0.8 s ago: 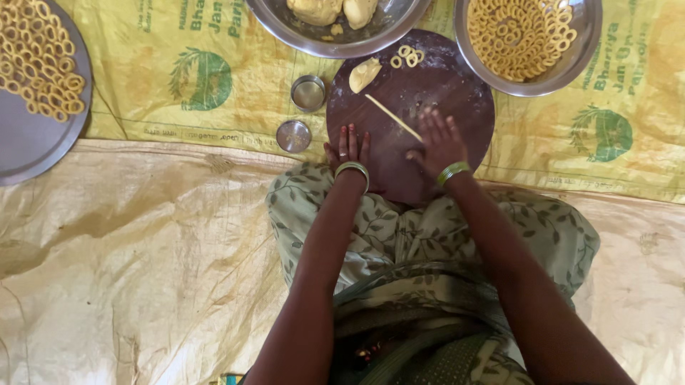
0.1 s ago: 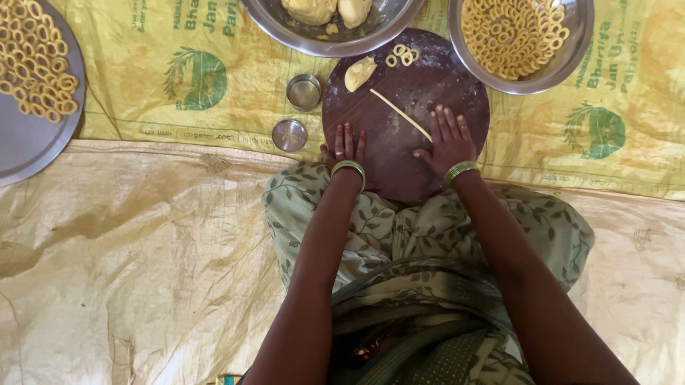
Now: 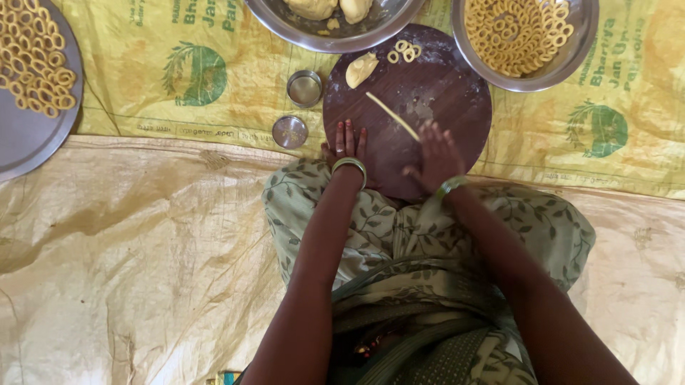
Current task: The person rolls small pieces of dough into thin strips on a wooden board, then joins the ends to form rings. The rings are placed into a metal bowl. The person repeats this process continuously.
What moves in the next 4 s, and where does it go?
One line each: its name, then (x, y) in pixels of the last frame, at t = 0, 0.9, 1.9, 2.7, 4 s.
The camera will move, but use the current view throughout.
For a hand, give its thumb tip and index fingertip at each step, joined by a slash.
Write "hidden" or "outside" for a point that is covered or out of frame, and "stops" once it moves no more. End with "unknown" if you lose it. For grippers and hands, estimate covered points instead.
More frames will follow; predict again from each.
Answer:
thin dough strip: (397, 119) (404, 119) (394, 130) (412, 127) (419, 128)
left hand: (366, 168)/(364, 125) (373, 176)/(365, 128) (381, 191)/(363, 129) stops
right hand: (403, 168)/(424, 127) (418, 165)/(440, 129) (406, 194)/(425, 155) (421, 197)/(436, 166) (418, 151)/(442, 117)

